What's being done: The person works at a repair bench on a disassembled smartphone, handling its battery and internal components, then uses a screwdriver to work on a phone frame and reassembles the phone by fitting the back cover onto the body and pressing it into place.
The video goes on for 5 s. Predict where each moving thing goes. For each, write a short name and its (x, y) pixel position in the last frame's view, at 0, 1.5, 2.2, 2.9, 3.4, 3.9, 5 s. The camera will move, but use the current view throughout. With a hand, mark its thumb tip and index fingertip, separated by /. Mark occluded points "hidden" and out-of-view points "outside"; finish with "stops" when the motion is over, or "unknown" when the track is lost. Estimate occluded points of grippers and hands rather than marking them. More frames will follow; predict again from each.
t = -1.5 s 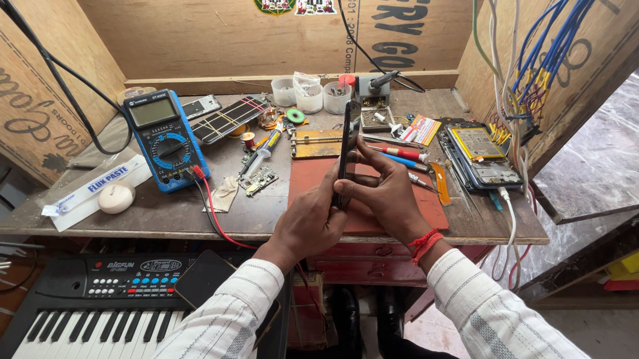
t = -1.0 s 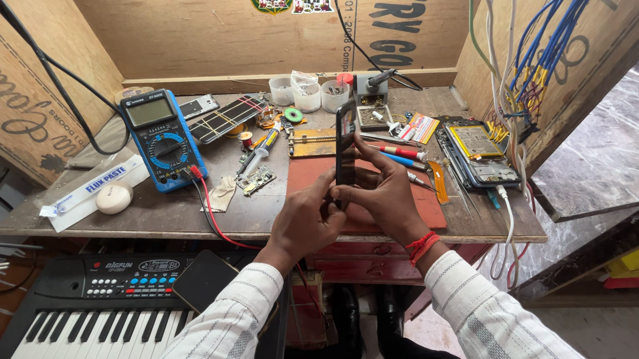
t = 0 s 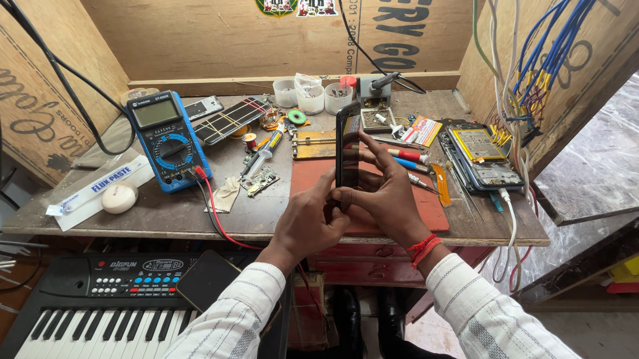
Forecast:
black smartphone: (346, 154) (348, 155) (350, 151) (350, 151) (351, 153) (352, 153) (347, 184)
right hand: (337, 194)/(359, 131) (338, 192)/(354, 140) (339, 189)/(361, 131) (339, 187)/(359, 134) (339, 188)/(353, 142) (341, 188)/(361, 134) (350, 191)/(348, 144)

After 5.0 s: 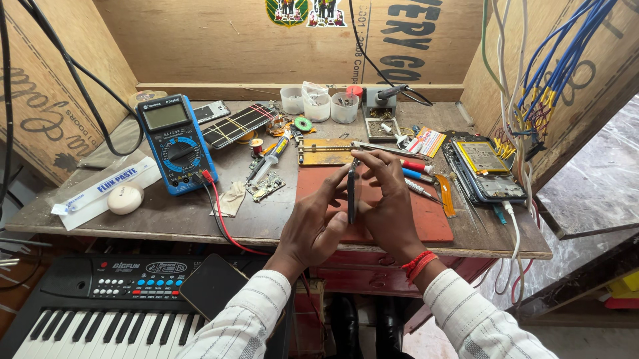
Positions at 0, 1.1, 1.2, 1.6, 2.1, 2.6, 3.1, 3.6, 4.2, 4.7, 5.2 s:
black smartphone: (351, 191) (348, 171) (346, 169) (347, 164) (351, 163) stops
left hand: (342, 215)/(347, 162) (349, 213)/(345, 163) (348, 214)/(339, 154) (343, 216)/(341, 150) (341, 218)/(342, 153) (345, 218)/(341, 160) stops
right hand: (354, 199)/(354, 153) (355, 189)/(350, 161) (354, 190)/(350, 157) (348, 195)/(351, 154) (347, 198)/(354, 149) (345, 202)/(358, 144) (346, 202)/(360, 145) stops

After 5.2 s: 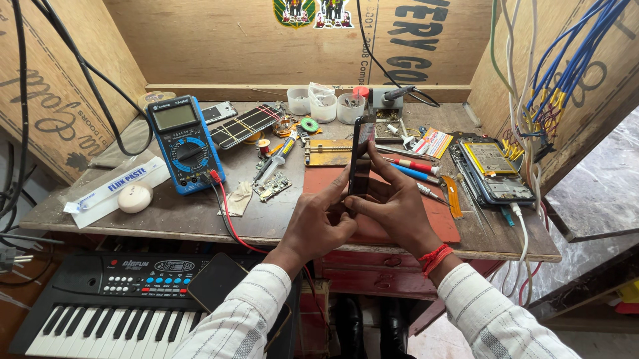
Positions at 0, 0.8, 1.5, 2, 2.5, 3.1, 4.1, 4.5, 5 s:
black smartphone: (360, 164) (362, 165) (362, 162) (363, 163) (359, 162) (372, 157) (372, 159) (370, 158) (355, 160)
left hand: (345, 216)/(349, 161) (345, 215)/(352, 160) (345, 214)/(350, 157) (348, 216)/(354, 167) (345, 214)/(352, 169) (355, 205)/(359, 179) (349, 196)/(350, 199) (360, 218)/(362, 180) (362, 214)/(351, 165)
right hand: (352, 202)/(369, 142) (351, 202)/(373, 141) (352, 199)/(374, 139) (353, 196)/(373, 137) (350, 199)/(368, 139) (363, 187)/(360, 168) (356, 193)/(360, 167) (357, 192)/(365, 156) (357, 188)/(359, 149)

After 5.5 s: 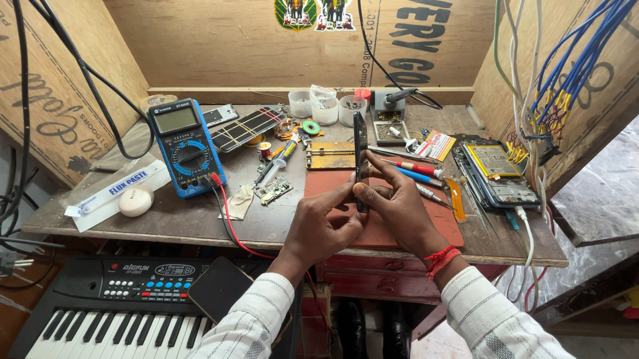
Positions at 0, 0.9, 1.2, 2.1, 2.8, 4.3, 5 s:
black smartphone: (360, 162) (363, 161) (356, 170) (373, 160) (373, 160) (367, 162) (364, 162)
left hand: (355, 215)/(355, 176) (353, 218)/(354, 185) (345, 208)/(346, 203) (339, 189)/(343, 193) (331, 192)/(338, 191) (353, 211)/(361, 193) (350, 215)/(352, 173)
right hand: (359, 188)/(364, 153) (353, 197)/(375, 145) (351, 205)/(368, 147) (366, 185)/(378, 145) (365, 185)/(377, 146) (359, 186)/(376, 147) (352, 194)/(378, 144)

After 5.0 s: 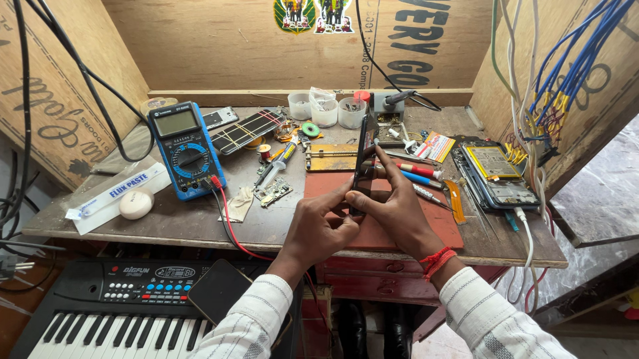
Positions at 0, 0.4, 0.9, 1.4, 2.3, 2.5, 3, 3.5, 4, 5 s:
black smartphone: (363, 164) (364, 163) (363, 164) (364, 164) (349, 170) (348, 174) stops
left hand: (350, 216)/(352, 175) (350, 217)/(353, 179) (351, 217)/(355, 181) (349, 216)/(354, 180) (351, 200)/(343, 167) (349, 198)/(341, 167) (351, 200)/(341, 168) (354, 205)/(344, 170) stops
right hand: (352, 196)/(377, 146) (351, 196)/(378, 147) (350, 197)/(378, 145) (353, 194)/(377, 146) (358, 196)/(354, 162) (359, 201)/(352, 168) (358, 202)/(353, 168) (361, 204)/(354, 170) stops

